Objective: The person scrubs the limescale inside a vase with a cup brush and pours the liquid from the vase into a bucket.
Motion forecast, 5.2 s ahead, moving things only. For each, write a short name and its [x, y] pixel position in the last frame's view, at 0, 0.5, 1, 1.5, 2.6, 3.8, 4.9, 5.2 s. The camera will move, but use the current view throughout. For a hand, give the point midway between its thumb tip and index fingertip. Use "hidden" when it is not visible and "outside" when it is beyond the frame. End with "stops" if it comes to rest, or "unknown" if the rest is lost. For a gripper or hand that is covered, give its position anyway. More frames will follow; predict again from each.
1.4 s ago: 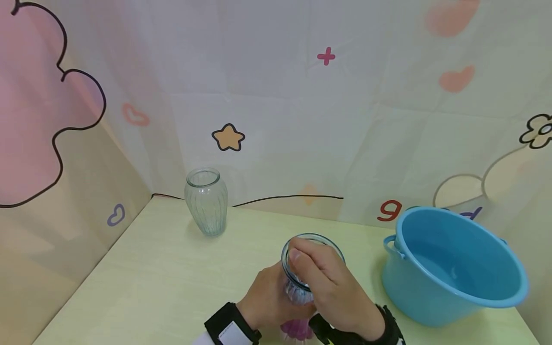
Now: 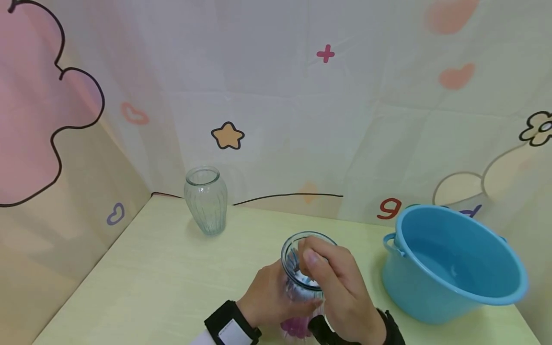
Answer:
cup brush with blue handle and white sponge head: [305, 280] [302, 281] [297, 288] [298, 287] [309, 272] [304, 279] [299, 285] [300, 285]
right hand: [310, 258] [300, 254] [295, 254] [295, 253] [313, 238] [299, 246] [294, 252] [294, 251]

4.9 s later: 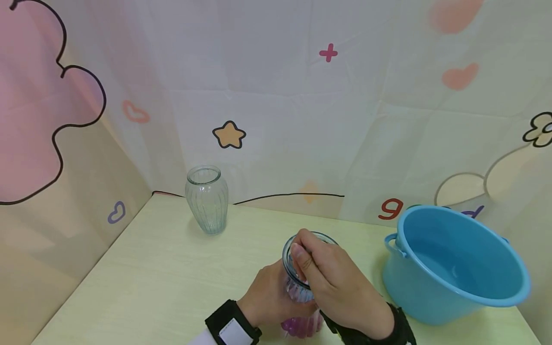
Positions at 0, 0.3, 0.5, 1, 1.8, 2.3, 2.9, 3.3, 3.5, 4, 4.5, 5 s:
cup brush with blue handle and white sponge head: [301, 286] [301, 286] [302, 285] [309, 279] [316, 278] [311, 279] [303, 280] [302, 278] [305, 279] [317, 275] [316, 274] [310, 278]
right hand: [296, 252] [296, 251] [295, 250] [306, 238] [317, 234] [306, 239] [299, 245] [298, 247] [300, 246] [329, 233] [329, 233] [306, 236]

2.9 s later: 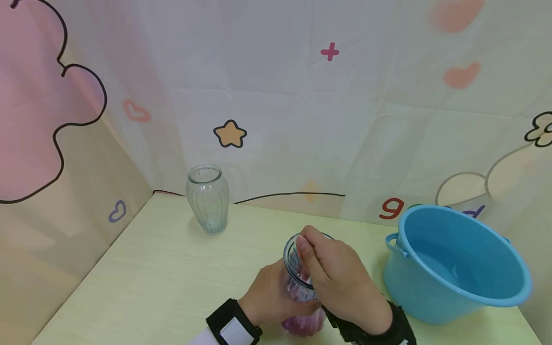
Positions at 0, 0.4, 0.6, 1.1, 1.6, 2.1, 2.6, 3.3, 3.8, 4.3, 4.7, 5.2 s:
cup brush with blue handle and white sponge head: [304, 280] [303, 277] [306, 278] [318, 274] [317, 273] [311, 277] [311, 279] [311, 277] [318, 272] [325, 270] [323, 269] [320, 269]
right hand: [300, 244] [299, 246] [301, 245] [330, 233] [331, 232] [307, 235] [301, 234] [308, 231] [332, 222] [358, 217] [351, 218] [341, 219]

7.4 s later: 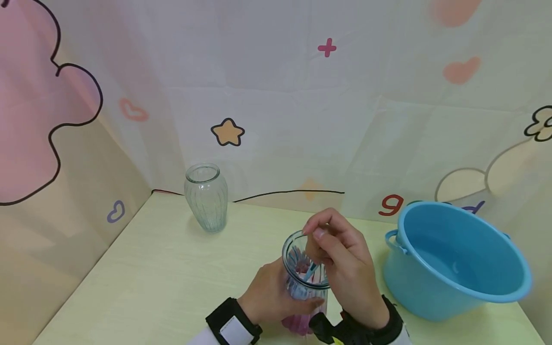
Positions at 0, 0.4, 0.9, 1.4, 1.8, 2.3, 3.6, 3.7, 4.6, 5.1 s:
right hand: [313, 227] [325, 231] [338, 237] [324, 244] [316, 247] [302, 252] [318, 242] [326, 242] [324, 251] [306, 249]

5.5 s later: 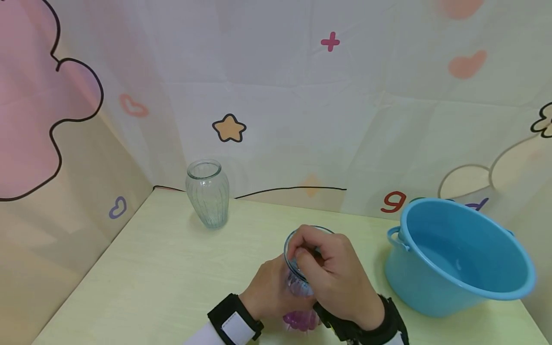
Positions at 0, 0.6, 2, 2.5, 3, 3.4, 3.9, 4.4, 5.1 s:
cup brush with blue handle and white sponge head: [302, 285] [302, 285] [318, 273] [309, 275] [300, 283] [298, 284] [298, 283] [300, 283] [310, 269]
right hand: [298, 248] [297, 244] [324, 248] [304, 235] [294, 239] [291, 242] [290, 242] [293, 238] [308, 231]

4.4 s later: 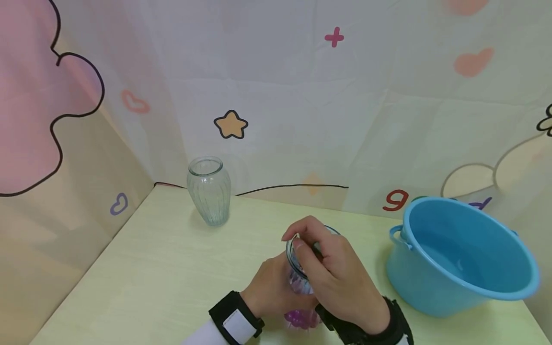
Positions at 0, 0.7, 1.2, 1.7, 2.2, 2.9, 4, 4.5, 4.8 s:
cup brush with blue handle and white sponge head: [302, 282] [313, 268] [309, 269] [308, 282] [297, 283] [296, 282] [324, 270] [314, 273] [308, 274]
right hand: [295, 236] [310, 229] [310, 238] [303, 242] [292, 246] [296, 253] [329, 236] [314, 237] [305, 241]

